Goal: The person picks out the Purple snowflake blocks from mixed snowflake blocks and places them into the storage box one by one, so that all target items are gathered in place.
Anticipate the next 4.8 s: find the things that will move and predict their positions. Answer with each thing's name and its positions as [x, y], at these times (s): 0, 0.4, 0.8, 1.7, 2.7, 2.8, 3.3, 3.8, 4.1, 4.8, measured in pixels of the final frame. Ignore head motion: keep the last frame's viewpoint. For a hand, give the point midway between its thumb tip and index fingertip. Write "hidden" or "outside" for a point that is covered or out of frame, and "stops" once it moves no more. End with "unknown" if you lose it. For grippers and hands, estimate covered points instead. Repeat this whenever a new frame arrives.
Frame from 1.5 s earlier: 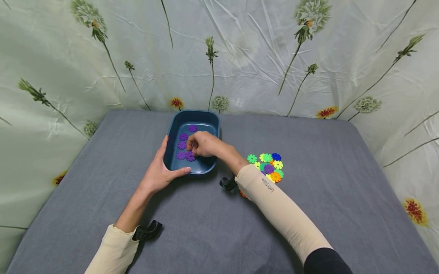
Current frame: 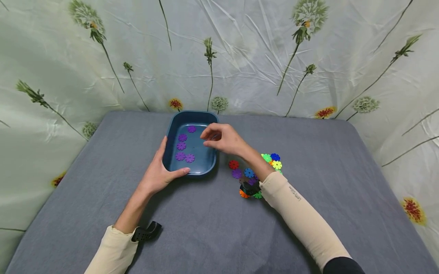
purple snowflake block: [237, 174] [237, 174] [237, 174] [237, 174] [237, 173] [237, 173] [237, 172] [236, 167] [233, 162] [227, 150]
right hand: [200, 142] [209, 142] [218, 145] [228, 161] [233, 175] [233, 176] [234, 174] [234, 166] [231, 160] [226, 148]

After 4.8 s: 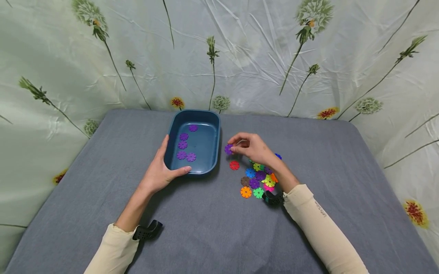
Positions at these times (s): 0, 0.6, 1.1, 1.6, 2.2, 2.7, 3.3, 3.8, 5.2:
purple snowflake block: [229, 149] [225, 143] [219, 140] [213, 136] [210, 133] [206, 131] [200, 131] [195, 136] [193, 147]
right hand: [228, 148] [226, 143] [220, 138] [213, 134] [210, 132] [206, 130] [199, 130] [193, 135] [192, 140]

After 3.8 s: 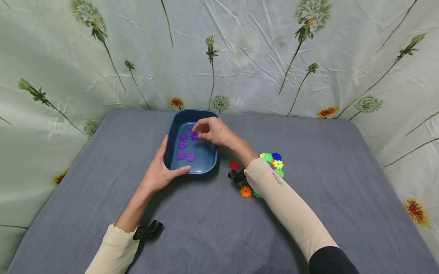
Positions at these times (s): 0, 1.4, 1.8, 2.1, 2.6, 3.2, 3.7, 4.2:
purple snowflake block: [195, 136] [192, 147] stops
right hand: [192, 135] [191, 140] [193, 136] [200, 133] [209, 134] [221, 137] [231, 139] [244, 144]

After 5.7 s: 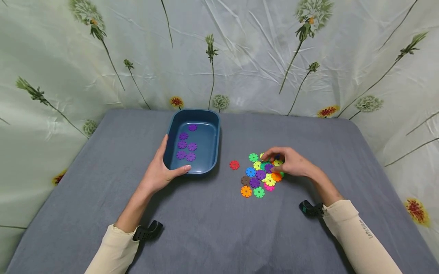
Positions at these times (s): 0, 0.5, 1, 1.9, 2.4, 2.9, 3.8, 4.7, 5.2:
purple snowflake block: [269, 167] [268, 167] [267, 165] [256, 152] [248, 149] [240, 146] [227, 137] [214, 134] [214, 131]
right hand: [264, 166] [266, 167] [265, 164] [255, 152] [247, 148] [238, 146] [225, 135] [212, 131] [212, 129]

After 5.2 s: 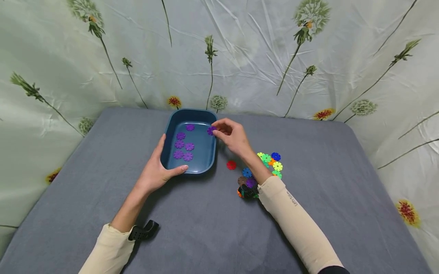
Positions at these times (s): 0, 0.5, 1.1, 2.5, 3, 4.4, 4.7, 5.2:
purple snowflake block: [212, 131] [207, 130] [198, 131] [191, 138] stops
right hand: [210, 129] [205, 128] [197, 130] [187, 134] [188, 132] [204, 130] [214, 131] [227, 136]

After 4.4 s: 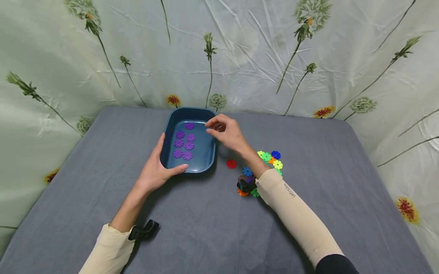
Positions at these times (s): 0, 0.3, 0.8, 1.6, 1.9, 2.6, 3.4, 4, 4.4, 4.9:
purple snowflake block: hidden [257, 174] [257, 174] [257, 174] [257, 174] [257, 174] [257, 174] [257, 170] [256, 169] [250, 159]
right hand: [204, 129] [214, 130] [227, 135] [239, 153] [247, 162] [255, 172] [257, 177] [257, 171] [255, 169] [249, 158]

